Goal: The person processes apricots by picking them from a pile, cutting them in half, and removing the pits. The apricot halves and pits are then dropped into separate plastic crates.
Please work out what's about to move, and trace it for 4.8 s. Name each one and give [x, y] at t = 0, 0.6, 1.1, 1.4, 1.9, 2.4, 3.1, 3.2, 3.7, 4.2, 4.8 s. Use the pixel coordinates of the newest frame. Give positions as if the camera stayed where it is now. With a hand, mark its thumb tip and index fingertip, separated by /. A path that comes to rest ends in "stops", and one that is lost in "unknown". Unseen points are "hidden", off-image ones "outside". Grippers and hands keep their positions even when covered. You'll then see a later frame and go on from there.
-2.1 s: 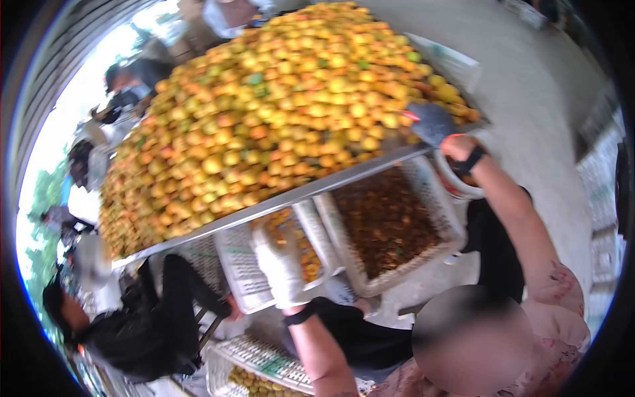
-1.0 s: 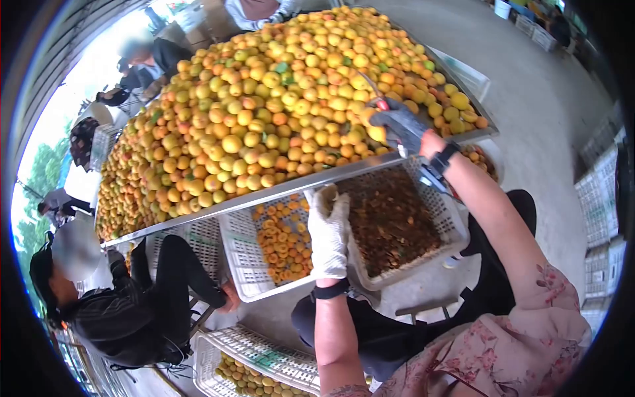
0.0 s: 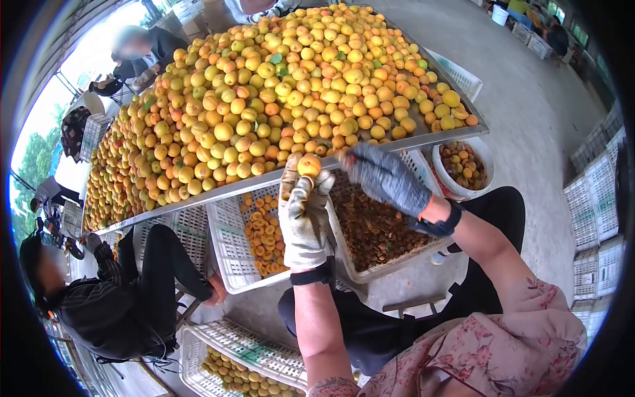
curved knife with red handle: [342, 155] [344, 184] [340, 181] [329, 179] [320, 181] [326, 181] [335, 185] [339, 191] [365, 156] [377, 143] [367, 152]
yellow-orange apricot: [310, 166] [317, 170] [319, 169] [312, 173] [301, 177] [308, 174] [318, 174] [313, 174] [359, 176] [354, 172] [340, 184]
left hand: [306, 180]/[299, 157] [310, 177]/[310, 160] [315, 173]/[316, 161] [302, 177]/[315, 167] [294, 181]/[304, 170] [310, 178]/[305, 164] [308, 178]/[320, 169] [304, 177]/[316, 168] [363, 181]/[355, 164] [340, 186]/[338, 165] [323, 196]/[316, 174]
right hand: [352, 171]/[347, 161] [354, 193]/[349, 186] [347, 196]/[343, 193] [334, 190]/[330, 189] [324, 187]/[321, 191] [334, 190]/[330, 190] [344, 196]/[340, 192] [350, 202]/[346, 196] [366, 167]/[362, 168] [378, 156]/[369, 166] [370, 167]/[360, 177]

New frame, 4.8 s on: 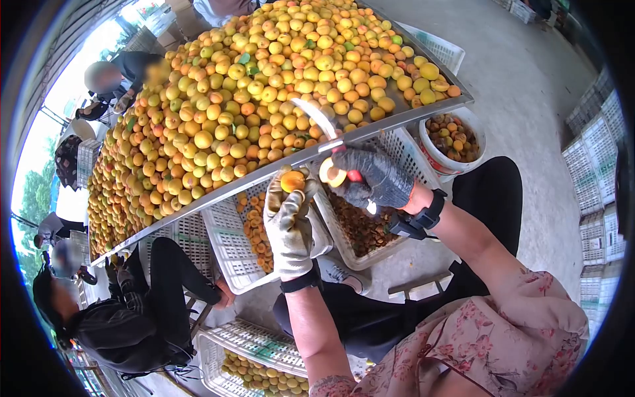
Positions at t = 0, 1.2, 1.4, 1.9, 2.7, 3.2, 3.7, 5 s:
curved knife with red handle: [333, 142] [348, 154] [352, 144] [328, 143] [322, 117] [330, 103] [350, 102] [313, 92]
yellow-orange apricot: [312, 178] [334, 175] [351, 172] [319, 177] [315, 172] [310, 170] [246, 203] hidden
left hand: [297, 193]/[288, 171] [330, 184]/[317, 162] [300, 193]/[284, 175] [317, 181]/[312, 166] [320, 179]/[315, 164] [315, 176]/[309, 163] [271, 202]/[256, 183] [286, 171]/[281, 156]
right hand: [338, 158]/[330, 169] [350, 171]/[344, 172] [357, 159]/[345, 159] [322, 154]/[323, 153] [299, 137]/[302, 125] [318, 104]/[325, 119] [347, 115]/[346, 118] [319, 112]/[331, 115]

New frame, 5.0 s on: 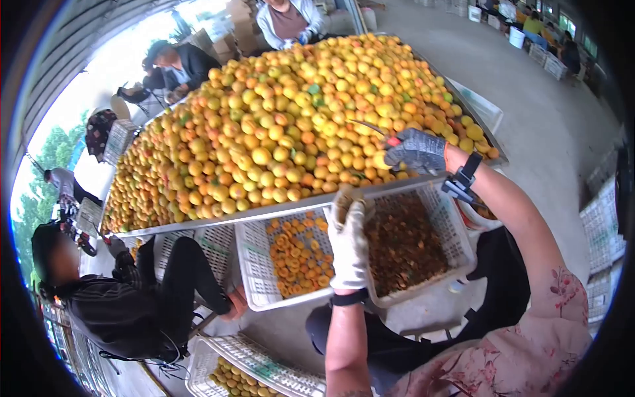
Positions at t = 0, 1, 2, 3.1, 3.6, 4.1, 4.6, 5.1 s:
curved knife with red handle: [387, 138] [380, 217] [373, 210] [372, 216] [379, 233] [388, 192] [346, 225] [403, 147]
yellow apricot: [382, 159] [354, 200] [358, 200] [360, 205] [346, 208] [351, 213] [357, 218] [363, 224]
left hand: [355, 204]/[349, 190] [329, 205]/[348, 194] [346, 201]/[358, 191] [347, 206]/[360, 200] [326, 209]/[343, 201] [376, 209]/[369, 206] [342, 222]/[354, 214] [335, 212]/[365, 212]
right hand: [389, 157]/[398, 162] [391, 227]/[387, 218] [375, 219]/[371, 219] [377, 221]/[372, 224] [389, 247]/[390, 242] [384, 198]/[380, 197] [351, 231]/[358, 213] [401, 153]/[386, 177]

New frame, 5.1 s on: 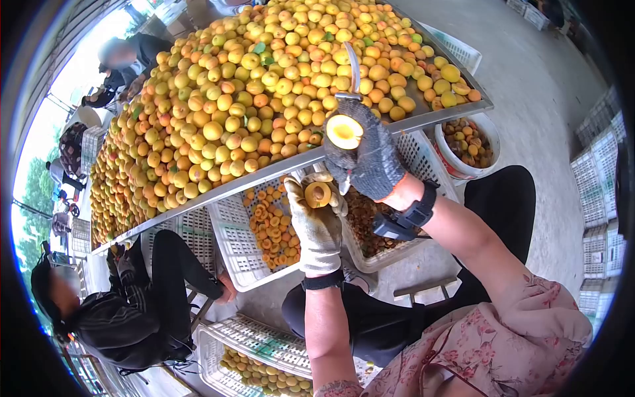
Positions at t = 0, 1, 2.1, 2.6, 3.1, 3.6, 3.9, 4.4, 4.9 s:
curved knife with red handle: [353, 94] [340, 106] [346, 103] [327, 102] [324, 132] [274, 158] [302, 203] [387, 145] [367, 89]
yellow apricot: [317, 194] [328, 150] [338, 127] [323, 158] [329, 167] [298, 200] [288, 203] [275, 206] hidden
left hand: [284, 183]/[321, 177] [308, 175]/[324, 172] [301, 172]/[320, 181] [338, 158]/[319, 150] [325, 177]/[326, 176] [262, 192]/[296, 184] [278, 187]/[298, 172] [282, 195]/[266, 197] [317, 180]/[306, 176]
right hand: [353, 102]/[336, 133] [338, 121]/[325, 124] [342, 103]/[342, 130] [326, 113]/[316, 112] [324, 145]/[320, 142] [272, 183]/[275, 164] [314, 211]/[312, 191] [382, 163]/[395, 152] [377, 99]/[380, 90]

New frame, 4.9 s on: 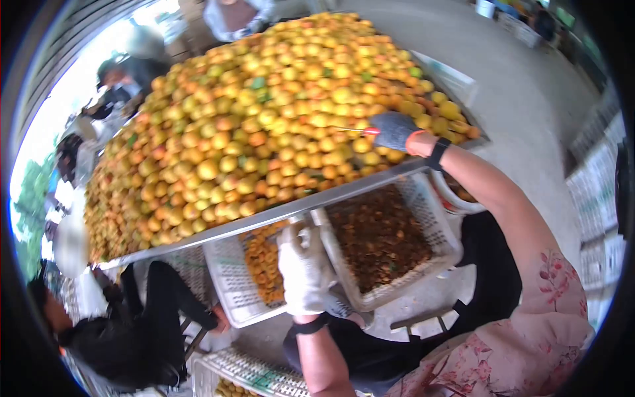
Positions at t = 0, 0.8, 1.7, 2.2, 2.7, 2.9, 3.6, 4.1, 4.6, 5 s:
curved knife with red handle: [365, 130] [336, 115] [273, 233] [291, 246] [289, 241] [293, 251] [299, 241] [299, 245] [327, 257] [304, 207]
orange apricot with red blush: hidden [333, 146] [254, 235] [257, 233] [265, 231] [264, 237] [273, 231] [273, 232] [260, 237] [278, 240]
left hand: [316, 231]/[305, 226] [289, 235]/[288, 222] [240, 252]/[237, 228] [246, 250]/[245, 228] [258, 244]/[259, 226] [249, 245]/[264, 231] [256, 239]/[269, 228] [265, 235]/[274, 226] [238, 246]/[259, 226] [295, 234]/[294, 221]
right hand: [375, 141]/[378, 131] [338, 140]/[336, 137] [291, 241]/[291, 232] [302, 257]/[303, 245] [296, 245]/[305, 254] [300, 255]/[302, 249] [304, 241]/[305, 254] [302, 242]/[303, 254] [331, 267]/[332, 260] [298, 221]/[304, 222]

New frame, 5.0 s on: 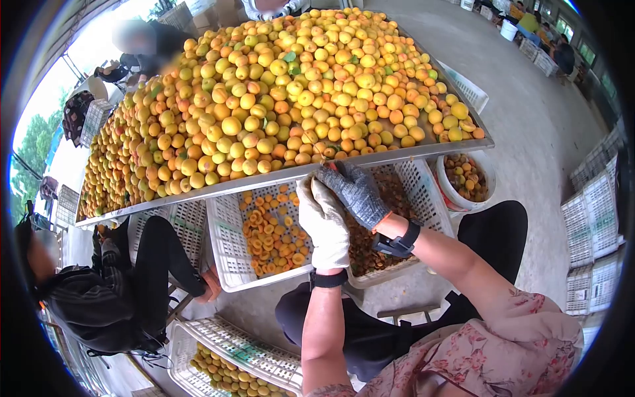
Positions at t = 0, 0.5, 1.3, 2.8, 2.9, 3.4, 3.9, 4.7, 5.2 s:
curved knife with red handle: [326, 162] [336, 141] [338, 132] [326, 149] [367, 120] [417, 107] [359, 134] [367, 185] [371, 190]
orange apricot with red blush: [297, 190] [324, 194] [326, 176] [310, 191] hidden hidden hidden hidden hidden
pale yellow apricot: hidden hidden hidden hidden hidden [412, 129] [353, 170] [332, 170] [335, 174]
left hand: [315, 184]/[314, 174] [304, 184]/[327, 179] [314, 187]/[319, 187] [272, 184]/[242, 190] [273, 184]/[242, 188] [334, 176]/[325, 165] [339, 172]/[347, 155] [328, 182]/[322, 156] [330, 184]/[326, 161]
right hand: [320, 171]/[323, 178] [344, 147]/[338, 158] [327, 150]/[321, 143] [326, 152]/[330, 158] [361, 129]/[363, 131] [411, 117]/[413, 119] [356, 164]/[353, 154] [377, 200]/[373, 187] [378, 202]/[377, 189]

